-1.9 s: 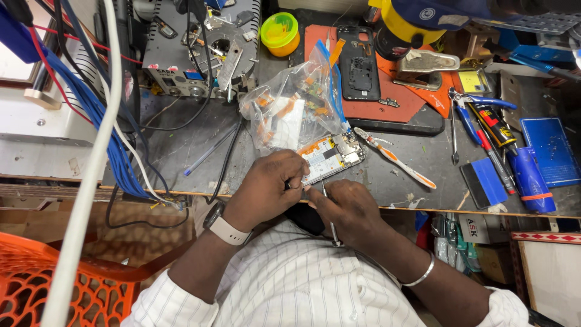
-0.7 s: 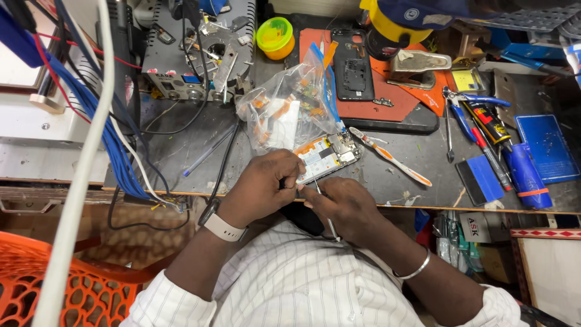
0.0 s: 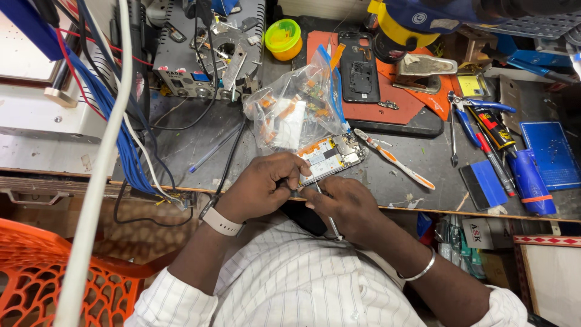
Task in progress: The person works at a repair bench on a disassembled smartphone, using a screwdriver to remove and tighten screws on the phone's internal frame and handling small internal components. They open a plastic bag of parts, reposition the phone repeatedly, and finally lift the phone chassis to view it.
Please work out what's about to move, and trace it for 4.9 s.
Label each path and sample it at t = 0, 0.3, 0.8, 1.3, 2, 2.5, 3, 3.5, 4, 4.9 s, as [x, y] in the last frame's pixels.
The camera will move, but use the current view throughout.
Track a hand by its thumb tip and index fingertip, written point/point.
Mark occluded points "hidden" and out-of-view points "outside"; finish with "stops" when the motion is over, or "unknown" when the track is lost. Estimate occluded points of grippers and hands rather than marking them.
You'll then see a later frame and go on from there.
slim metal screwdriver: [329, 214] [331, 213] [329, 214] [327, 217] [320, 218] [322, 216] [322, 215] [327, 217] [321, 219] [318, 223]
left hand: [285, 186]/[293, 180] [285, 185]/[288, 181] [288, 189]/[295, 174] [288, 189]/[293, 174] [282, 181]/[285, 163] [282, 179]/[286, 164] [282, 180]/[286, 168] [280, 185]/[286, 173] [287, 183]/[286, 170] [274, 182]/[280, 163]
right hand: [312, 210]/[303, 194] [311, 209]/[305, 193] [310, 210]/[302, 194] [310, 211]/[301, 194] [301, 211]/[293, 195] stops

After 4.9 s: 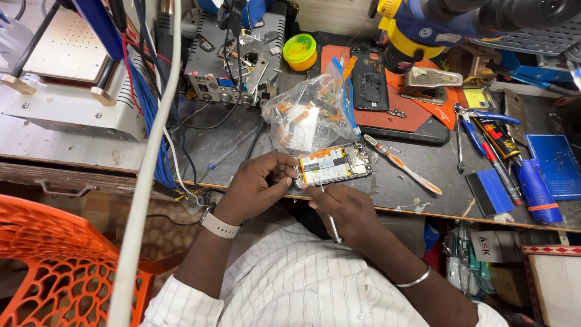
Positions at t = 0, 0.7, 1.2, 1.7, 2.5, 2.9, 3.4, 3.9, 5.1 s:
slim metal screwdriver: [330, 216] [439, 162] [437, 157] stops
small dark metal phone bracket: [397, 114] [397, 114] [397, 114] [397, 114] [399, 118] [311, 186] hidden hidden hidden
left hand: [288, 181]/[293, 164] [287, 182]/[290, 167] [287, 179]/[289, 167] [288, 180]/[290, 167] [283, 173]/[284, 163] [304, 187]/[305, 175] [287, 167]/[279, 164] [291, 170]/[284, 166] [290, 171]/[288, 167]
right hand: [314, 208]/[306, 191] [418, 172]/[442, 191] [427, 163]/[443, 157] [405, 129]/[415, 112] [403, 128]/[412, 127] [316, 196]/[317, 191] [337, 174]/[336, 168] [336, 178]/[336, 172] [333, 179]/[335, 175]

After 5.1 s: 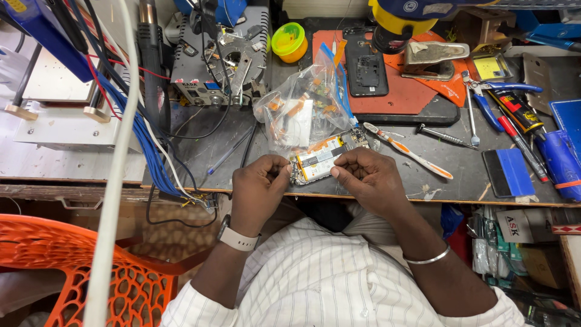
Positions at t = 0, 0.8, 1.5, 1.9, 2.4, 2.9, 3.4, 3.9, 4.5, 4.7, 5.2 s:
left hand: [289, 167]/[287, 164] [295, 185]/[289, 167] [298, 186]/[292, 171] [299, 187]/[294, 170] [297, 182]/[290, 166] [295, 179]/[289, 165] [305, 192]/[293, 168] [303, 191]/[296, 173] [301, 188]/[294, 170] stops
right hand: [335, 171]/[337, 167] [333, 174]/[336, 168] [332, 175]/[336, 169] [328, 179]/[331, 170] [325, 180]/[329, 170] [325, 180]/[329, 171] [327, 180]/[330, 170] [310, 199]/[316, 170] [302, 213]/[302, 172] [309, 213]/[302, 173] [312, 219]/[304, 173]

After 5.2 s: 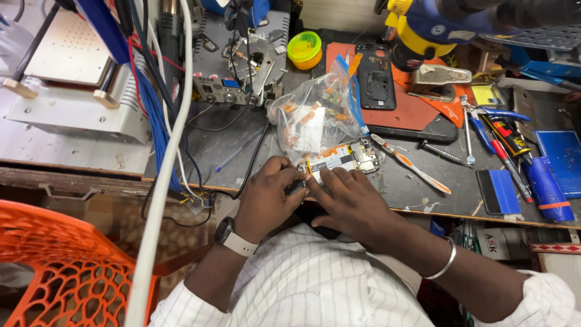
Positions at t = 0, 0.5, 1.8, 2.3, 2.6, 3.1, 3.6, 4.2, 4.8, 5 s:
opened smartphone chassis with battery: [338, 161] [338, 162] [352, 164] [354, 177] [353, 186] [352, 192] [340, 194] [330, 207] [333, 227] [333, 232]
left hand: [306, 192]/[303, 175] [305, 192]/[302, 175] [338, 182]/[323, 165] [347, 181]/[331, 168] [346, 190]/[329, 179] [350, 206]/[331, 182] [356, 240]/[336, 219] [354, 264]/[328, 242] [356, 278]/[333, 252] [355, 281]/[334, 255]
right hand: [316, 225]/[312, 179] [307, 224]/[311, 179] [343, 220]/[366, 184] [348, 226]/[382, 187] [351, 223]/[383, 184] [359, 238]/[397, 188] [386, 248]/[376, 218] [387, 255]/[371, 228] [389, 259]/[375, 231] [389, 260]/[373, 234]

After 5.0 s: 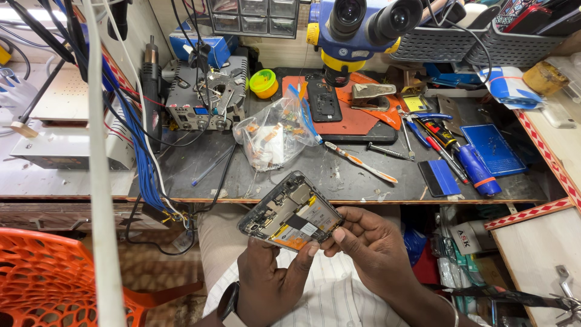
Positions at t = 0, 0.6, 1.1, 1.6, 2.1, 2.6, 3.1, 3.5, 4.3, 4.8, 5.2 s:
opened smartphone chassis with battery: [290, 213] [292, 225] [291, 222] [285, 169] [289, 131] [283, 140] [272, 147] stops
left hand: [310, 247]/[290, 228] [311, 252]/[301, 237] [310, 251]/[295, 238] [306, 201]/[291, 194] [294, 160]/[278, 159] [295, 153]/[290, 143] [294, 162]/[289, 149] stops
right hand: [342, 232]/[329, 216] [340, 235]/[330, 220] [341, 236]/[330, 220] [331, 196]/[324, 191] [307, 149]/[307, 141] [306, 150]/[303, 158] [311, 153]/[299, 160] [310, 156]/[299, 165] stops

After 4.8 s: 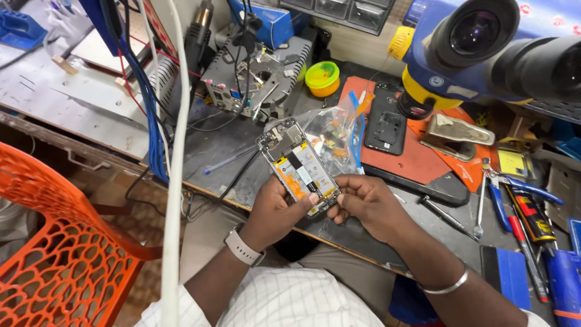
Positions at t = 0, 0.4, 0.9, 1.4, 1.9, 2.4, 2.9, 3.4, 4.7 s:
right hand: [340, 198]/[324, 191] [340, 195]/[325, 192] [337, 198]/[323, 194] [338, 199]/[324, 194] [342, 194]/[325, 193] [341, 201]/[325, 200] [334, 207]/[322, 196] [335, 208]/[323, 198] [381, 144]/[386, 144]

